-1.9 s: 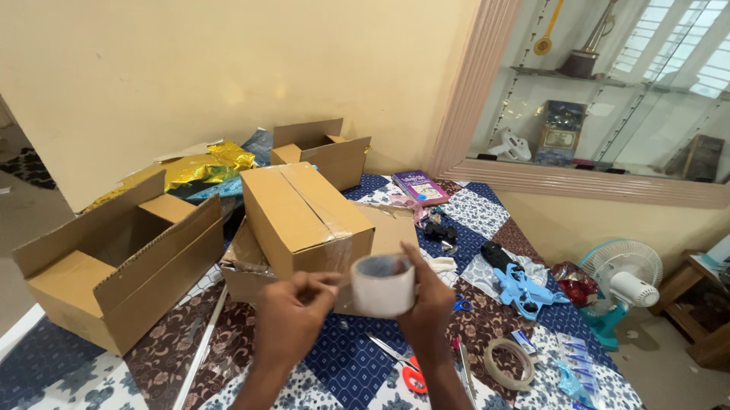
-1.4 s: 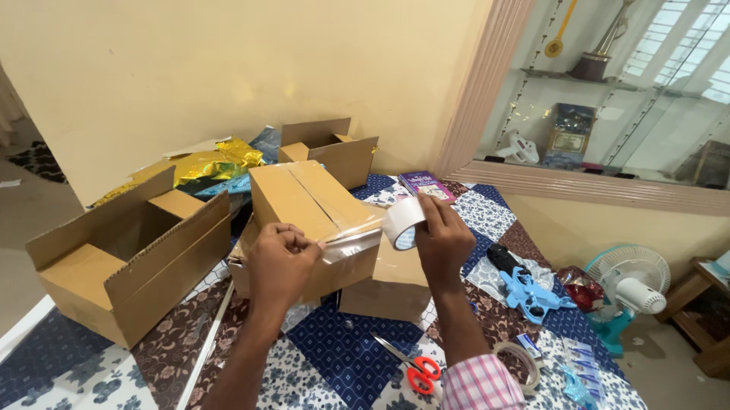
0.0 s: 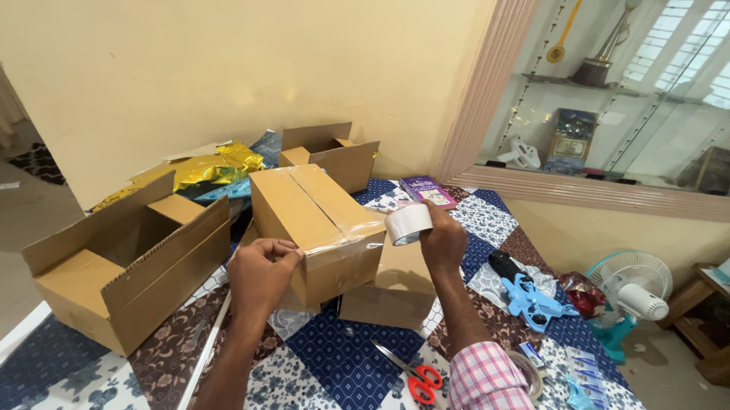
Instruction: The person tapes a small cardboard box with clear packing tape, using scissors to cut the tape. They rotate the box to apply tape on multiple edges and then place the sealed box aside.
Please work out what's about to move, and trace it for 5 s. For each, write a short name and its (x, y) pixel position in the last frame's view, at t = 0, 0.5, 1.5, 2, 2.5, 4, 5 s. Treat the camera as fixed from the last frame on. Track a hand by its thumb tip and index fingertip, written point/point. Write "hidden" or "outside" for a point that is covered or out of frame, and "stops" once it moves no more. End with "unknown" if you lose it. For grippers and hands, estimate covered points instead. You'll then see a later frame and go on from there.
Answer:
wide roll of clear packing tape: (408, 223) (406, 224) (403, 238) (410, 239) (412, 239) (416, 229) (415, 229)
orange-handled scissors: (413, 374) (413, 374) (413, 374) (413, 374) (411, 374) (415, 277) (419, 264)
left hand: (296, 253)/(293, 254) (278, 221)/(248, 204) (361, 251)/(385, 224) (385, 242)/(384, 218) (404, 219)/(392, 220) (405, 230)/(416, 220) (404, 221)/(411, 215)
right hand: (428, 216)/(424, 199) (423, 217)/(420, 200) (458, 285)/(463, 278) (434, 386)/(440, 370) (419, 394)/(425, 380) (409, 298)/(402, 305) (411, 280)/(405, 292)

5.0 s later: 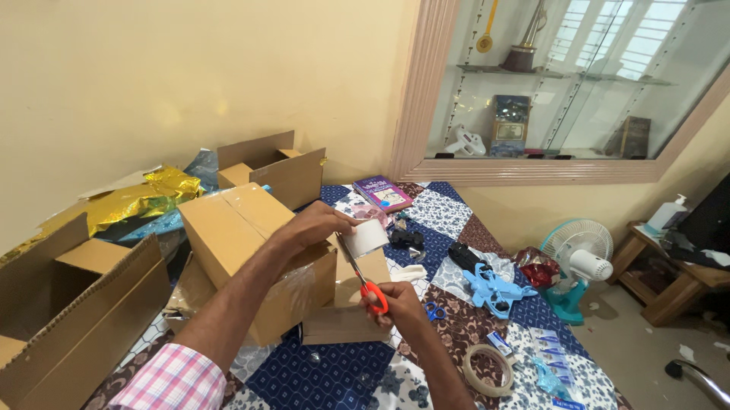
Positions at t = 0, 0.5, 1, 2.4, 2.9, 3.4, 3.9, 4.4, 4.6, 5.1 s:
wide roll of clear packing tape: (365, 237) (362, 203) (332, 193) (323, 199) (324, 200) (341, 215) (371, 288) (361, 322) (354, 327) (362, 338)
orange-handled scissors: (364, 282) (400, 342) (396, 372) stops
left hand: (352, 231)/(359, 223) (346, 210)/(351, 200) (322, 194)/(324, 186) (311, 200)/(316, 193) (316, 198)/(320, 191) (328, 194)/(336, 196) (362, 274)/(359, 242) (355, 297)/(352, 288) (337, 282)/(332, 279) (347, 328)/(344, 311)
right hand: (367, 292)/(364, 305) (403, 358)/(404, 360) (394, 331)/(395, 324) (323, 242)/(337, 236) (332, 255)/(330, 253) (362, 248)/(370, 234) (374, 287)/(375, 278) (364, 317)/(363, 303) (363, 334)/(361, 316) (367, 337)/(364, 320)

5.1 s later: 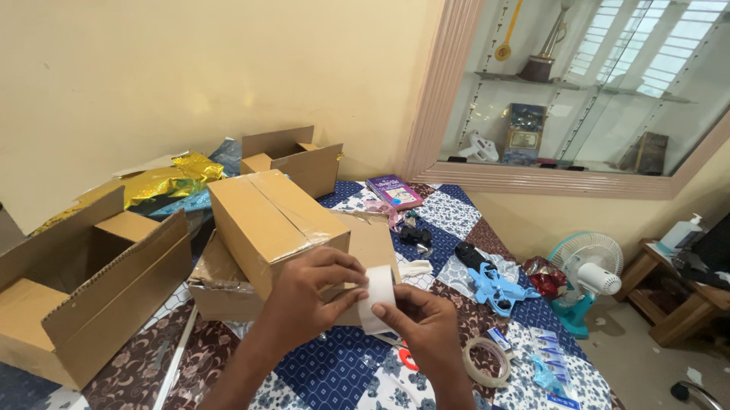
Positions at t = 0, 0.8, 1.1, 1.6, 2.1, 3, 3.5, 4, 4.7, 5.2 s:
wide roll of clear packing tape: (378, 300) (368, 312) (389, 323) (433, 349) stops
left hand: (363, 296)/(361, 280) (344, 281)/(341, 276) (329, 282)/(335, 288) (258, 284)/(240, 266) (254, 267)/(251, 257) (240, 276)/(238, 257) (260, 286)/(250, 276) (275, 283)/(243, 269) (263, 276)/(253, 272) (251, 274)/(247, 255)
right hand: (378, 310)/(376, 296) (376, 329)/(373, 313) (398, 338)/(392, 322) (416, 365)/(419, 350) (350, 306)/(359, 283) (289, 278)/(263, 241) (280, 279)/(259, 244) (287, 275)/(268, 239) (283, 276)/(268, 244) (304, 261)/(268, 254)

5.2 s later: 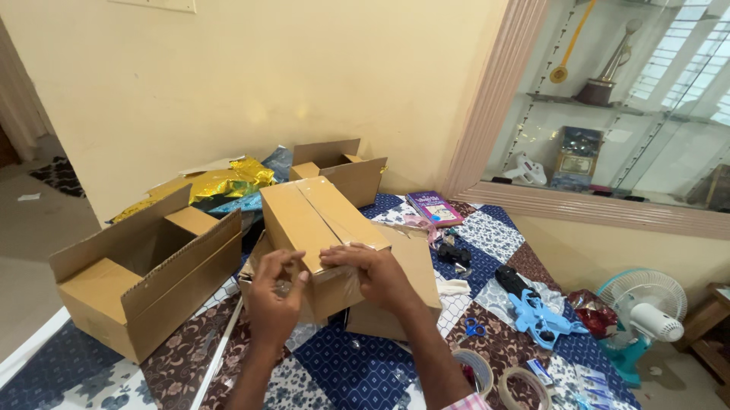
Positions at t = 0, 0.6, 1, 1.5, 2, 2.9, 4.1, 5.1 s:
small taped cardboard box: (322, 241) (325, 241) (333, 236) (331, 240) (332, 240) (332, 244) (338, 251) (336, 250)
left hand: (304, 275)/(302, 258) (354, 269)/(329, 254) (342, 269)/(340, 248) (369, 314)/(363, 295) (363, 273)/(343, 230) (341, 262)/(307, 217) (291, 281)/(286, 275) (300, 275)/(288, 265)
right hand: (354, 269)/(323, 258) (368, 262)/(372, 243) (412, 250)/(406, 240) (380, 310)/(381, 305) (386, 311)/(388, 307) (391, 286)/(396, 272) (373, 275)/(387, 263) (371, 278)/(382, 268)

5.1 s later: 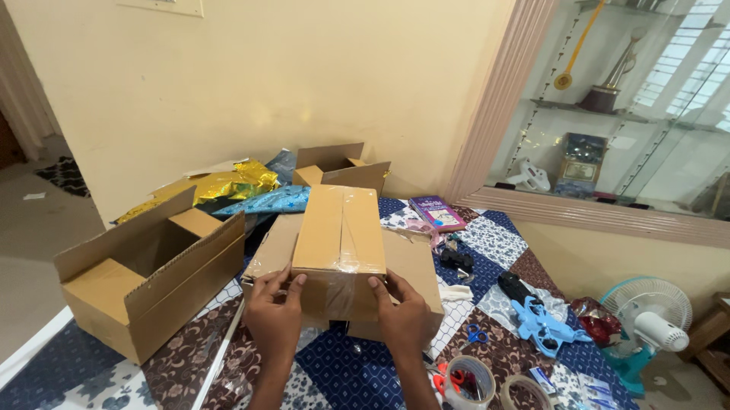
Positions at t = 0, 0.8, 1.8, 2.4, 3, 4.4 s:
small taped cardboard box: (339, 253) (340, 253) (340, 255) (341, 253) (339, 252) (354, 251)
left hand: (302, 278)/(290, 267) (296, 284)/(294, 278) (292, 275)/(296, 277) (292, 281)/(294, 280) (295, 274)/(289, 280) (274, 224)/(261, 214)
right hand: (373, 281)/(385, 272) (377, 280)/(388, 273) (377, 280)/(386, 274) (377, 279)/(390, 275) (394, 278)/(383, 286) (360, 303)/(367, 285)

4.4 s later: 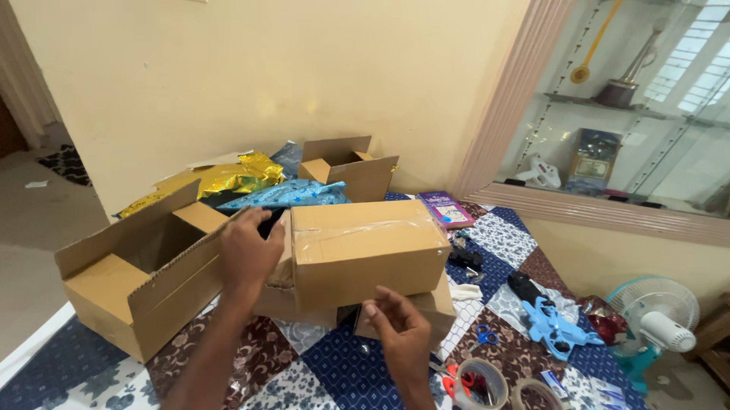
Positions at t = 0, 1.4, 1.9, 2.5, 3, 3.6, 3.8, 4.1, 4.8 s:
small taped cardboard box: (365, 253) (368, 202) (477, 281) stops
gold and silver foil wrapping sheet: (228, 178) (237, 160) (355, 140) (377, 255) (425, 261) (393, 294) (349, 293) (360, 297) (355, 197)
left hand: (281, 224)/(268, 212) (250, 146)/(246, 133) (329, 137)/(284, 69) (281, 243)/(290, 253) (306, 275)/(329, 277) (295, 307)/(306, 285) (319, 314)/(328, 292) (306, 281)/(316, 265) (270, 225)/(264, 212)
right hand: (371, 307)/(377, 288) (340, 271)/(358, 241) (370, 290)/(394, 248) (415, 288)/(434, 254) (432, 297)/(444, 267) (441, 293)/(421, 264) (397, 311)/(389, 279) (436, 290)/(458, 253) (500, 237)/(524, 216)

